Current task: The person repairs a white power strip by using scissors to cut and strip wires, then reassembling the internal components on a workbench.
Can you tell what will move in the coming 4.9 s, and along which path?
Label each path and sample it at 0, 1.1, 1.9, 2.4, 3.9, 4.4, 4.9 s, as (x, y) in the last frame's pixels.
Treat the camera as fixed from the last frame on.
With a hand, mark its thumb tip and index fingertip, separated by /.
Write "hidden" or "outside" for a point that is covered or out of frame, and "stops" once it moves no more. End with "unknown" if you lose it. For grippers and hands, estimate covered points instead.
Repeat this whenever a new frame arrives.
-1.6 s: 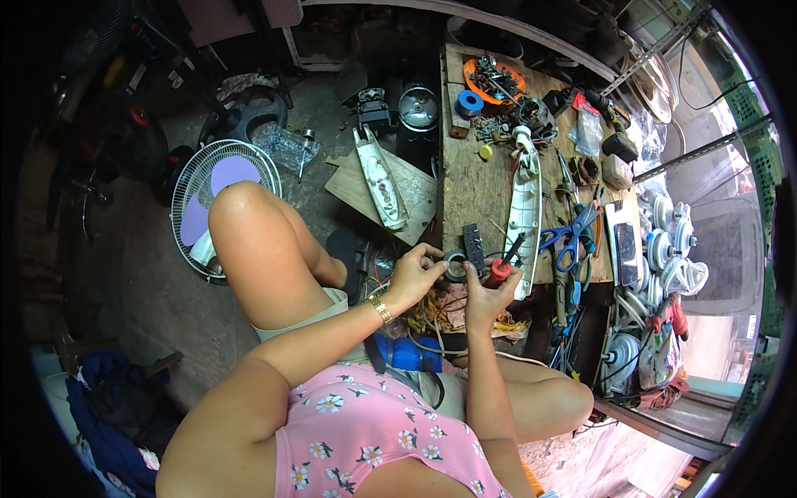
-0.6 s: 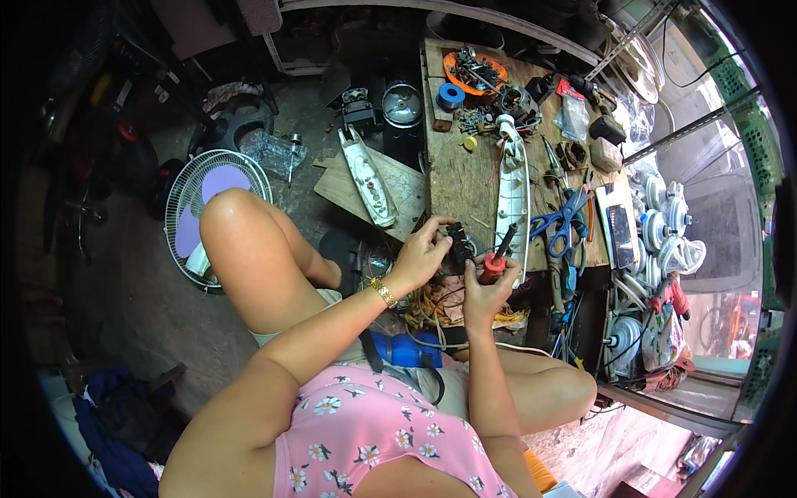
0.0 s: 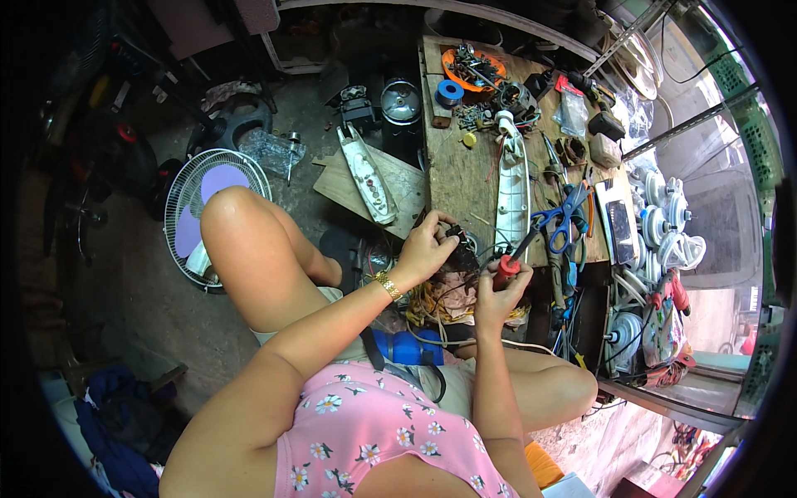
red-handled soldering iron: (508, 265) (596, 263) (563, 236) (512, 214) (509, 312) (484, 323) (485, 320)
thin solder wire: hidden hidden (416, 164) (477, 216) (462, 251) (460, 248) (452, 202)
left hand: (455, 239)/(450, 225) (396, 214)/(396, 209) (402, 201)/(397, 197) (462, 216)/(460, 210) (455, 247)/(454, 243) stops
right hand: (484, 271)/(506, 262) (584, 285)/(583, 273) (542, 256)/(535, 251) (491, 229)/(486, 216) (500, 333)/(515, 324) (481, 349)/(490, 335) (484, 345)/(494, 330)

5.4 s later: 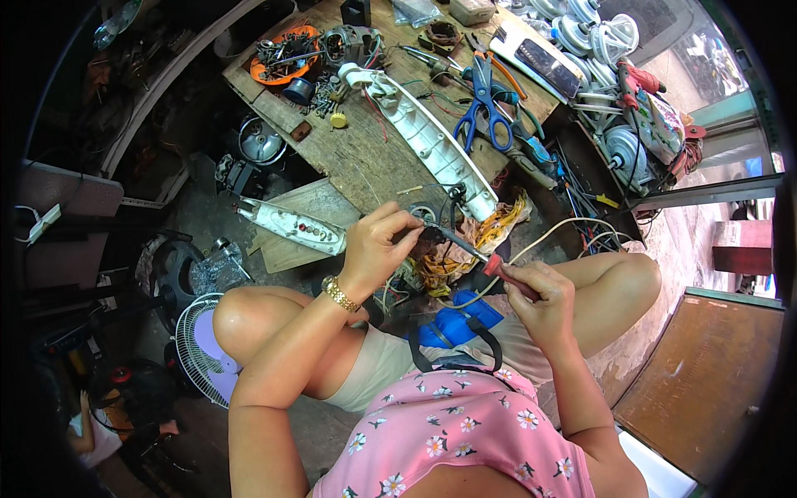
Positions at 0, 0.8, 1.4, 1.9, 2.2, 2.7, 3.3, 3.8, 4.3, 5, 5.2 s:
left hand: (415, 231)/(413, 225) (416, 231)/(415, 225) (416, 231)/(414, 225) (418, 230)/(416, 224) (418, 230)/(417, 224) (420, 230)/(419, 223) (421, 228)/(418, 223) (422, 230)/(418, 223) (419, 226)/(425, 209) (411, 234)/(439, 216) (412, 234)/(439, 215)

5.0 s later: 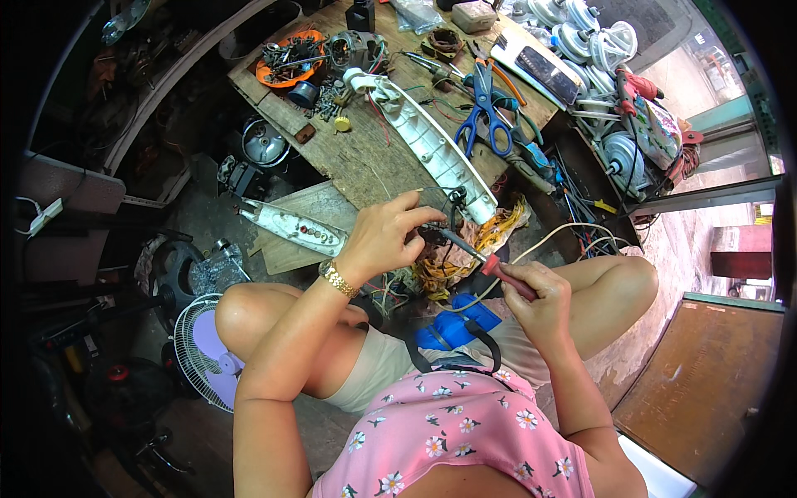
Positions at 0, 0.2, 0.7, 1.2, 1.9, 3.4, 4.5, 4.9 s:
red-handled soldering iron: (491, 264) (500, 263) (556, 241) (608, 195) (511, 253) (483, 255) stops
thin solder wire: (382, 186) (382, 186) (381, 184) (374, 180) (408, 224) hidden hidden hidden
left hand: (413, 236)/(440, 218) (413, 236)/(439, 218) (413, 236)/(438, 217) (405, 228)/(431, 200) (410, 241)/(408, 227) (423, 232)/(422, 226) stops
right hand: (511, 287)/(508, 268) (518, 286)/(517, 267) (564, 265)/(571, 245) (612, 212)/(599, 208) (531, 272)/(529, 259) (505, 278)/(500, 264) stops

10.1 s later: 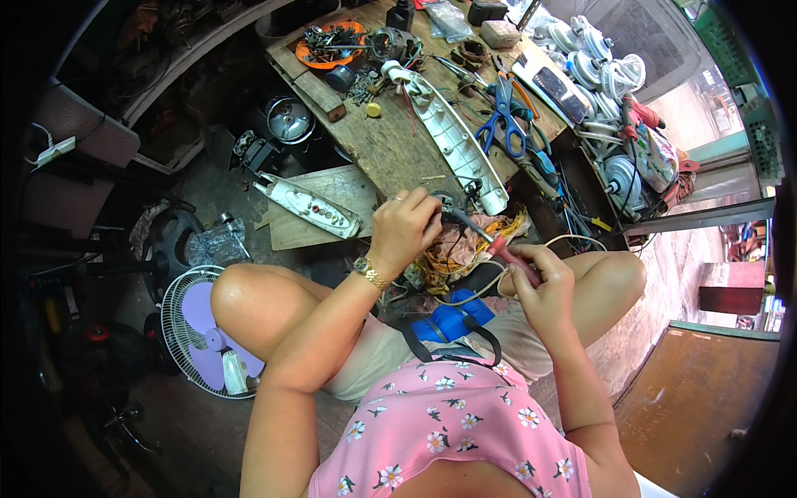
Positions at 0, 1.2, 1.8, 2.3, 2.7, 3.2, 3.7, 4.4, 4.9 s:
red-handled soldering iron: (498, 245) (491, 255) (494, 254) (491, 254) (491, 252) (498, 252) (493, 252) (595, 186) (615, 203)
left hand: (436, 216)/(434, 210) (429, 230)/(435, 186) (430, 229)/(437, 183) (431, 228)/(443, 185) (428, 228)/(440, 183) (431, 228)/(436, 183) (429, 228)/(436, 182) (360, 177)/(357, 162) (352, 181)/(351, 165)
right hand: (514, 266)/(515, 248) (508, 277)/(505, 262) (510, 277)/(508, 262) (509, 276)/(506, 260) (510, 277)/(507, 261) (513, 276)/(512, 262) (508, 275)/(506, 261) (605, 208)/(601, 195) (602, 204)/(596, 207)

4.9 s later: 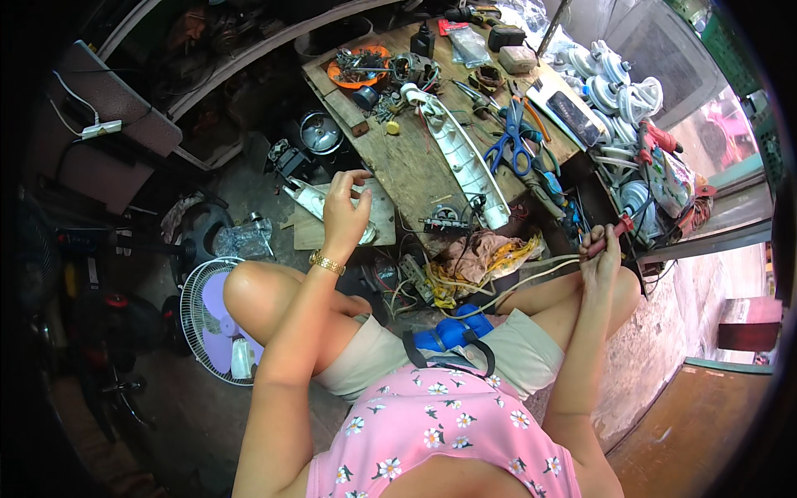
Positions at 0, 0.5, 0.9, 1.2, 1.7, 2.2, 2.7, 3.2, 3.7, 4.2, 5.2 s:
red-handled soldering iron: (623, 224) (614, 227) (608, 219) (599, 211) (548, 206) (534, 201) (534, 201) (561, 194) (548, 155) (367, 213) (357, 201)
bundle of thin colored wires: hidden hidden (420, 117) (418, 133) (430, 144) (402, 111) (419, 138) (395, 133) (335, 149) (329, 119) (376, 150)
left hand: (367, 190)/(368, 176) (396, 153)/(396, 151) (429, 126)/(420, 128) (415, 123)/(413, 126) (438, 137)/(432, 136) (400, 108)/(399, 96) (424, 131)/(435, 130) (390, 143)/(408, 145) (316, 170)/(322, 184) (264, 120)/(299, 114) (356, 158)/(363, 144)
right hand: (609, 224)/(603, 227) (608, 220)/(602, 223) (602, 217)/(595, 214) (590, 211)/(583, 210) (511, 217)/(525, 216) (498, 210)/(513, 213) (499, 211)/(514, 214) (550, 198)/(545, 202) (547, 174)/(547, 166) (374, 235)/(371, 223) (392, 178)/(386, 174)

